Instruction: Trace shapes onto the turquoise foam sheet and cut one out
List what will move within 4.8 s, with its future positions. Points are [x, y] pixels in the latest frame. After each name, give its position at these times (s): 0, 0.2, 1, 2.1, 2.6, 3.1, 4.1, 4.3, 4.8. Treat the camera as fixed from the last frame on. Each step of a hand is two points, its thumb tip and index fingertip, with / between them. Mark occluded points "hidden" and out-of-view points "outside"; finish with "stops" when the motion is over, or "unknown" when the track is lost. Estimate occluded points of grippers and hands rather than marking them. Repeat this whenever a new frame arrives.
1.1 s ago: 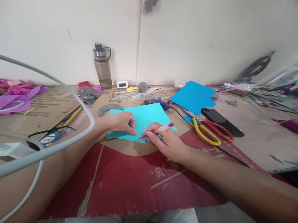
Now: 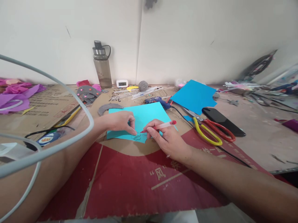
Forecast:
white pen with red ends: [160, 127] [160, 127] [156, 134] [156, 132] [158, 130] [159, 127] [152, 133] stops
right hand: [148, 127]/[148, 138] [148, 128]/[146, 137] [144, 134]/[139, 136] [145, 132]/[140, 136] [146, 132]/[142, 139] [148, 126]/[143, 134] [140, 135]/[138, 142] stops

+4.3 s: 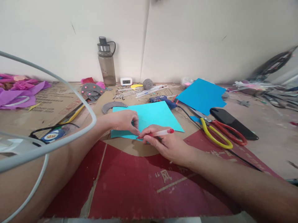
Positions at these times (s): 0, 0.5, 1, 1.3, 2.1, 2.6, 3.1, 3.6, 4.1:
right hand: [145, 136]/[142, 143] [146, 135]/[143, 142] [145, 136]/[143, 142] [145, 135]/[144, 142] [147, 136]/[145, 141] [147, 134]/[149, 143] [147, 134]/[147, 141] [145, 135]/[145, 143] [144, 136]/[144, 144]

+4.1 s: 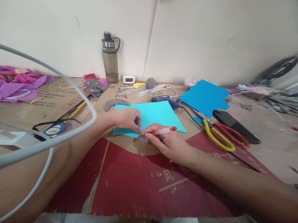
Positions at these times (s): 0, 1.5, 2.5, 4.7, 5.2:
white pen with red ends: [160, 131] [167, 125] [164, 135] [151, 120] [151, 119]
left hand: [142, 134]/[137, 129] [141, 133]/[137, 129] [143, 142]/[135, 149] unknown
right hand: [147, 134]/[146, 142] [155, 124]/[148, 125] [151, 132]/[147, 135] [143, 122]/[144, 129] [143, 122]/[145, 128]

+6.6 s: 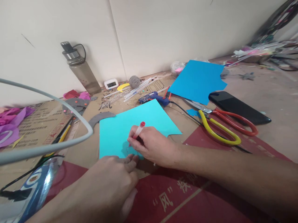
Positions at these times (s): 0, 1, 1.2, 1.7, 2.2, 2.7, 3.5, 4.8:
white pen with red ends: [137, 133] [138, 132] [139, 131] [141, 131] [142, 130] [144, 129] [147, 123] [152, 149]
left hand: [133, 184]/[137, 188] [132, 186]/[136, 191] [132, 186]/[135, 190] [134, 186]/[136, 190] [131, 187]/[135, 188] [132, 183]/[134, 187] [127, 153]/[131, 156] [121, 145]/[128, 140]
right hand: [129, 139]/[133, 145] [131, 137]/[135, 143] [131, 137]/[135, 143] [133, 136]/[137, 143] [134, 136]/[138, 143] [136, 135]/[138, 140] [138, 127]/[139, 137] [140, 148]/[132, 143]

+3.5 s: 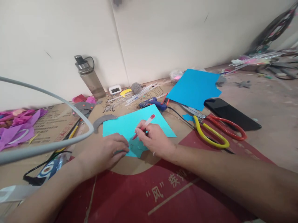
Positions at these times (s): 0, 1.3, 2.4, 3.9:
white pen with red ends: [145, 126] [148, 149] [156, 136] [147, 123]
turquoise foam sheet: [135, 128] [134, 131] [136, 134] [138, 142]
left hand: [126, 151]/[130, 154] [122, 144]/[128, 141] [130, 138]/[133, 137] [127, 150]/[128, 148]
right hand: [136, 129]/[137, 137] [138, 147]/[131, 143] [153, 132]/[145, 127] [137, 123]/[135, 129]

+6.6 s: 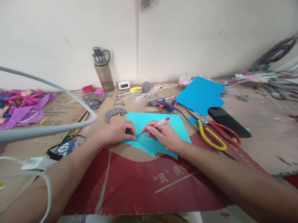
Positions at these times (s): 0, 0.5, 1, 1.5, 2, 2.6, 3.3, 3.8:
white pen with red ends: [156, 126] [154, 129] stops
right hand: [147, 126]/[147, 137] [144, 132]/[146, 142] [143, 133]/[140, 140] stops

